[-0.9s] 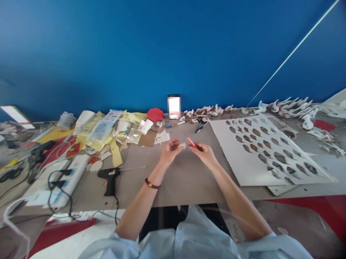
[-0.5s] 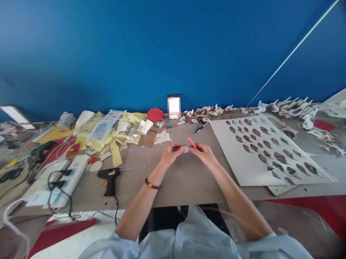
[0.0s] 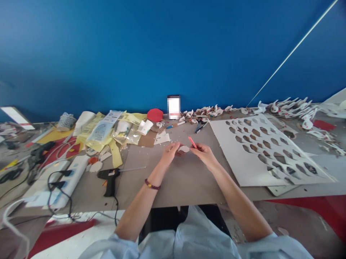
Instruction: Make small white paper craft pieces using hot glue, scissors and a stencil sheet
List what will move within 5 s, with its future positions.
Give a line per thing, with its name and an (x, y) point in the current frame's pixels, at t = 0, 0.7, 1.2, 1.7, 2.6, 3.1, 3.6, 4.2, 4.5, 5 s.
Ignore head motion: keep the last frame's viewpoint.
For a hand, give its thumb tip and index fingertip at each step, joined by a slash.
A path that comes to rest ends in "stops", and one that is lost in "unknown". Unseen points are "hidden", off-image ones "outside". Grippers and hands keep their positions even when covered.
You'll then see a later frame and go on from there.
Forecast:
small white paper cutout: (184, 149) (180, 141) (177, 140) (177, 140) (175, 139) (176, 140) (178, 140) stops
left hand: (181, 142)/(184, 145) (177, 142)/(177, 140) (176, 142)/(174, 139) (177, 142)/(176, 139) (176, 141)/(174, 140) (178, 143)/(176, 143) (179, 144)/(177, 143) stops

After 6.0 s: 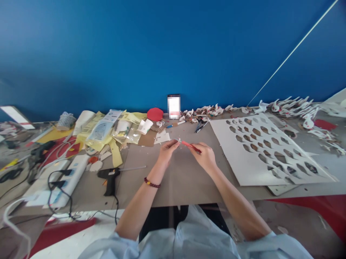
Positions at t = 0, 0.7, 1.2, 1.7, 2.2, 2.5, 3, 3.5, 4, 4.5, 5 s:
left hand: (180, 143)/(180, 142) (184, 146)/(182, 144) (180, 143)/(181, 141) (177, 141)/(178, 140) (177, 141)/(177, 140) (179, 143)/(175, 140) (174, 142)/(173, 138) (172, 143)/(170, 137) (173, 146)/(176, 144) (177, 148)/(179, 149) (176, 148)/(179, 150)
right hand: (190, 147)/(189, 149) (190, 146)/(190, 148) (194, 144)/(193, 146) (193, 144)/(192, 147) (192, 144)/(191, 147) (196, 143)/(192, 145) (193, 145)/(191, 148) (192, 148)/(191, 150) (194, 148)/(193, 147) (198, 152)/(192, 149) (197, 154)/(190, 150)

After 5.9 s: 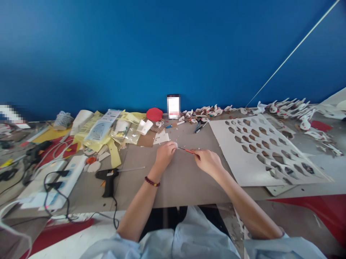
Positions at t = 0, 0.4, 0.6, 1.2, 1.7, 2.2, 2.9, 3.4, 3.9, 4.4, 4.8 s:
red craft knife: (189, 151) (189, 151) (189, 151) (189, 151) (189, 152) (189, 153) (188, 152) (188, 153) (189, 154) (194, 149) (186, 140)
left hand: (175, 148)/(178, 149) (175, 148)/(178, 150) (174, 148)/(177, 150) (174, 148)/(177, 150) (175, 148)/(178, 150) (175, 149)/(177, 150) (175, 149)/(177, 151) (175, 149)/(177, 150) (174, 149)/(177, 151) (177, 149)/(178, 144) (178, 148)/(177, 141)
right hand: (197, 155)/(190, 151) (197, 155)/(190, 151) (197, 155)/(190, 151) (197, 155)/(190, 152) (196, 156)/(190, 153) (196, 157)/(190, 153) (196, 157)/(190, 153) (195, 158)/(190, 154) (197, 160)/(191, 154) (200, 154)/(195, 150) (191, 143)/(189, 149)

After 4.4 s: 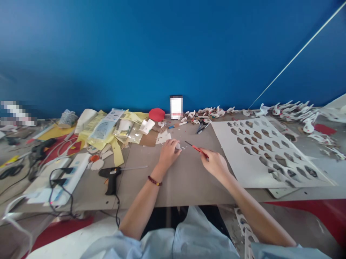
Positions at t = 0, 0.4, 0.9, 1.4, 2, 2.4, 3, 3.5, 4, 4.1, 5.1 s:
small white paper cutout: (178, 146) (178, 146) (179, 147) (179, 144) (177, 145) (183, 151) (185, 156) stops
red craft knife: (197, 149) (190, 140) (198, 142) (200, 142) (197, 150) (198, 148) (190, 140) (192, 141) stops
brown cardboard strip: (157, 128) (157, 128) (157, 128) (157, 128) (157, 128) (157, 128) (157, 128) (157, 128) (156, 128) (155, 128) (170, 131)
left hand: (179, 150)/(181, 144) (180, 149)/(180, 142) (185, 149)/(181, 144) (186, 148)/(179, 137) (184, 147)/(178, 137) (188, 155)/(185, 144) (190, 160)/(188, 151) (182, 147)/(181, 148) (178, 148)/(180, 146) (177, 147)/(180, 145) (174, 140)/(175, 139)
right hand: (203, 154)/(197, 151) (194, 143)/(192, 150) (198, 141)/(196, 148) (199, 143)/(195, 143) (195, 154)/(191, 149) (197, 152)/(191, 142) (195, 143)/(190, 139) (175, 132)/(172, 130) (159, 133)/(161, 125) (159, 132)/(161, 124) (180, 135)/(179, 116)

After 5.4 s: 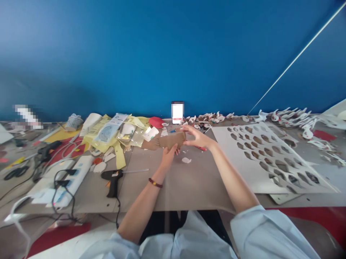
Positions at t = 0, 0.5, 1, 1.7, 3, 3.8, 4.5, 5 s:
brown cardboard strip: (171, 141) (172, 139) (173, 140) (177, 142) (188, 152) (182, 147) stops
black-handled scissors: (203, 129) (203, 129) (200, 127) (208, 120) (195, 137) (200, 137) (202, 146) (201, 147)
left hand: (177, 143)/(178, 147) (178, 143)/(179, 148) (178, 144)/(179, 148) (180, 147)/(175, 141) (186, 152)/(186, 153) (181, 146)/(177, 145) (179, 145)/(175, 140) (180, 147)/(177, 141)
right hand: (185, 140)/(181, 125) (197, 130)/(200, 128) (200, 133)/(204, 127) (210, 119)/(212, 115) (192, 150)/(190, 149) (199, 140)/(195, 140) (203, 149)/(202, 153) (200, 152)/(201, 154)

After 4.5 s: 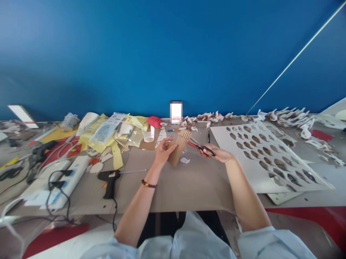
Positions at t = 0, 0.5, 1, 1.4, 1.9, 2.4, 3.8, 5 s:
brown cardboard strip: (180, 147) (181, 148) (180, 149) (180, 149) (180, 150) (179, 152) (179, 152) (162, 135)
left hand: (178, 145)/(173, 140) (179, 147)/(176, 141) (178, 147)/(175, 141) (178, 147)/(175, 141) (178, 147)/(179, 143) (179, 148)/(180, 144) (178, 147)/(179, 143) (169, 142)/(169, 138)
right hand: (202, 150)/(201, 153) (199, 153)/(200, 155) (198, 153)/(201, 155) (198, 153)/(201, 153) (198, 152)/(200, 153) (196, 152)/(196, 155) (197, 152)/(199, 154) (193, 145)/(197, 147)

